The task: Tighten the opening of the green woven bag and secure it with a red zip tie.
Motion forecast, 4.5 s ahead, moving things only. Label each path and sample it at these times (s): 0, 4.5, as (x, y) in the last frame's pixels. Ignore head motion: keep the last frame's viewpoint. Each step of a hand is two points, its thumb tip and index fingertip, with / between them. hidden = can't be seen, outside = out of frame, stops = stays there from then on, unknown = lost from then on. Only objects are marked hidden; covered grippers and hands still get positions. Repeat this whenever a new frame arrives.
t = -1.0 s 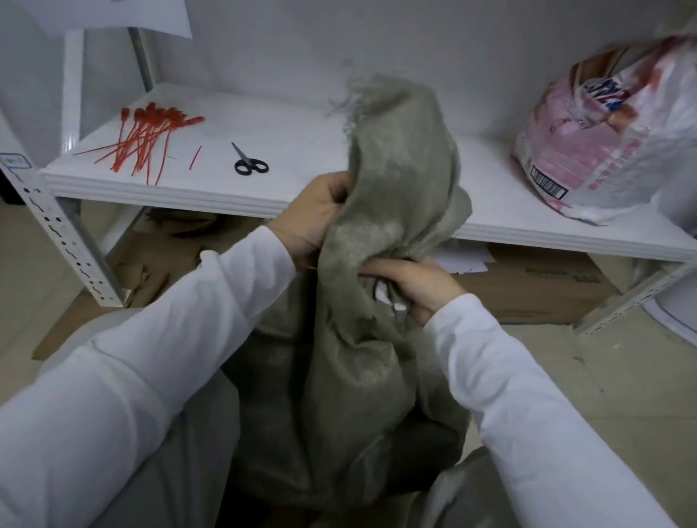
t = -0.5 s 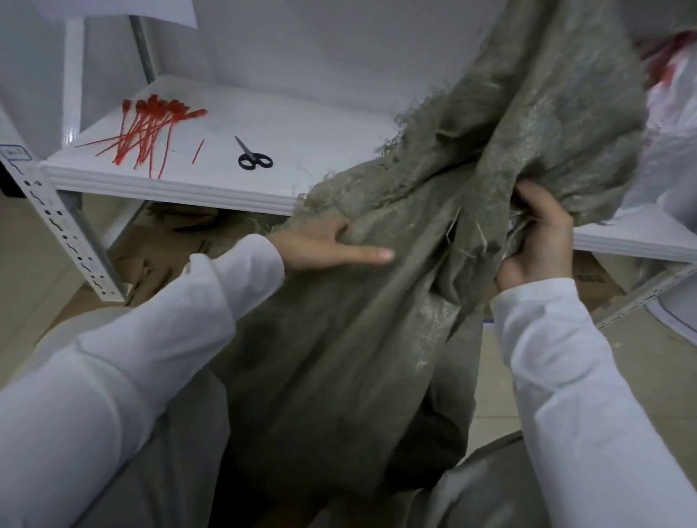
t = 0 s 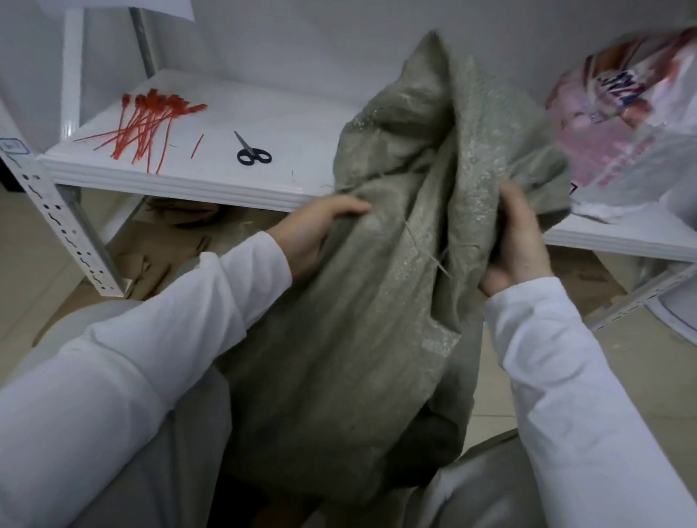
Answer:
green woven bag: (387, 288) (371, 261)
left hand: (376, 213)/(391, 218) (393, 224)/(379, 201)
right hand: (480, 173)/(453, 170) (456, 171)/(460, 168)

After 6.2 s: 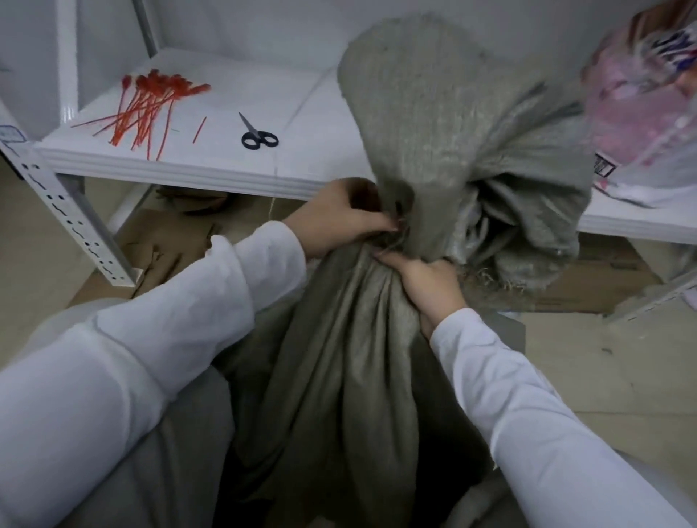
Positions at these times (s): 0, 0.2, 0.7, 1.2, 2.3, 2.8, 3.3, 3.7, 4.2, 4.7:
green woven bag: (387, 288) (409, 302) (372, 298) (398, 329) (389, 337) (380, 327) (378, 311) (377, 326) (366, 338) (383, 334)
left hand: (410, 231)/(397, 207) (421, 302)/(402, 232) (400, 275)/(385, 258) (397, 318)/(412, 278) (399, 334)/(421, 304) (427, 314)/(397, 276) (407, 294)/(411, 291) (379, 282)/(394, 271) (392, 322)/(417, 304) (430, 305)/(417, 254)
right hand: (370, 248)/(385, 238) (407, 232)/(424, 231) (341, 253)/(343, 257) (392, 279)/(394, 258) (379, 266)/(389, 250) (353, 243)/(379, 232) (411, 176)/(407, 168) (427, 266)/(442, 292) (362, 264)/(379, 254) (424, 232)/(427, 186)

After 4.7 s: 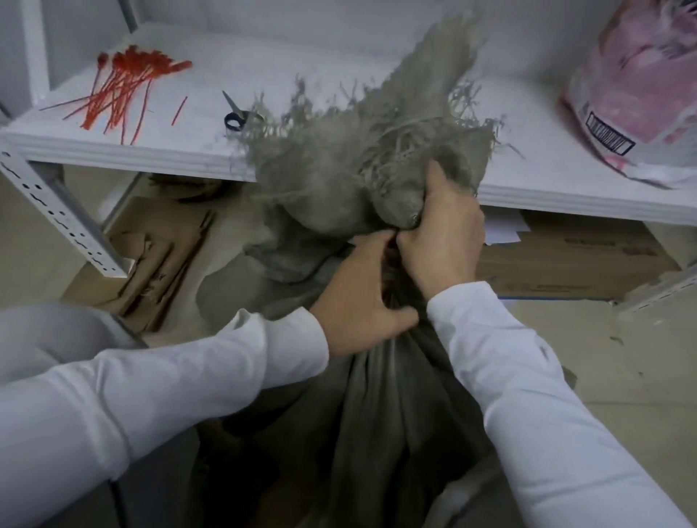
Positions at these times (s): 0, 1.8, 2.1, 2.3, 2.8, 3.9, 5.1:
green woven bag: (370, 332) (349, 314) (355, 318) (355, 316) (356, 322) (354, 334) (323, 326)
left hand: (421, 301)/(407, 245) (373, 206)/(362, 189) (330, 183)/(360, 193) (349, 186)/(382, 205) (364, 187)/(344, 189) (322, 200)/(341, 210) (369, 221)/(326, 204)

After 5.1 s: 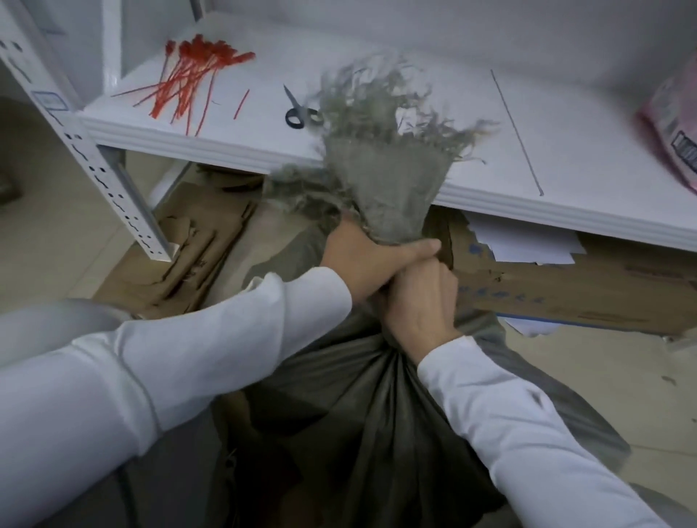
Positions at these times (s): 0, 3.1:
green woven bag: (376, 343) (322, 327)
red zip tie: (210, 89) (252, 25)
left hand: (443, 241)/(389, 214) (210, 96)/(214, 103)
right hand: (384, 269)/(393, 262) (340, 241)/(363, 227)

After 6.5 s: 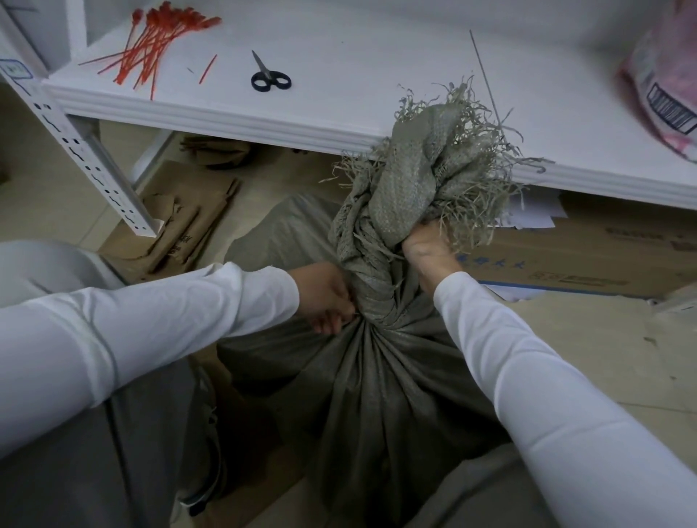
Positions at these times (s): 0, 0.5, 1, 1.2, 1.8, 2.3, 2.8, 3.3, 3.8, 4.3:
green woven bag: hidden (368, 323) (371, 316) (370, 318) (367, 316) (368, 319) (367, 322) (364, 322) (362, 334) (359, 340)
red zip tie: (351, 314) hidden hidden hidden (447, 200) (397, 255) (391, 261) (384, 265) (440, 314) (441, 311)
left hand: (346, 309)/(341, 320) (367, 296)/(350, 292) (390, 258)/(366, 238) (377, 248)/(364, 247) (390, 248)/(379, 231) (378, 244)/(374, 225) (367, 233)/(333, 253) (335, 204)/(322, 230) (344, 234)/(328, 234) (344, 246)/(339, 238)

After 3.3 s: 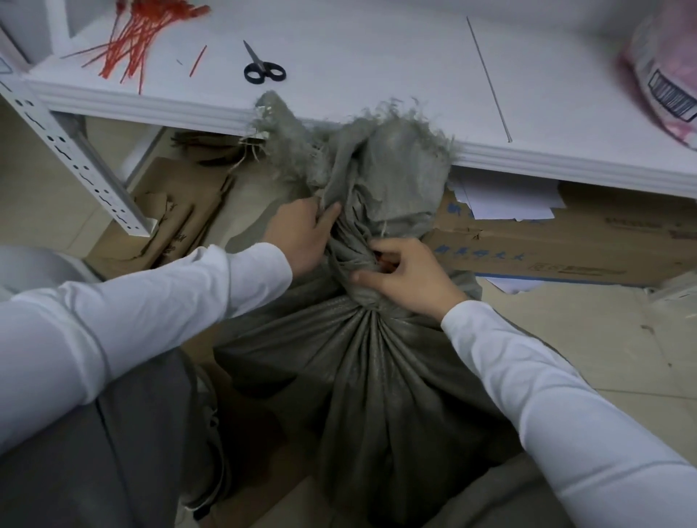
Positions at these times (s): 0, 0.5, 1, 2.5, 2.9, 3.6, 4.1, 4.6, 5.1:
green woven bag: (368, 321) (367, 333) (364, 339) (384, 318) (381, 324) (375, 322) (381, 321) (375, 323) (373, 322)
red zip tie: (388, 262) (446, 311) (447, 308) hidden hidden hidden hidden hidden hidden
left hand: (335, 200)/(323, 227) (345, 232)/(329, 231) (345, 244)/(340, 235) (357, 215)/(367, 201) (367, 191)/(358, 194) (355, 273)/(338, 287) (360, 255)/(358, 278) (359, 284)/(343, 298) (393, 304)/(348, 308)
right hand: (348, 275)/(349, 261) (337, 297)/(352, 294) (331, 305)/(339, 288) (343, 275)/(348, 256) (340, 274)/(347, 257) (358, 252)/(399, 276) (380, 236)/(393, 258) (376, 242)/(389, 269) (370, 242)/(390, 271)

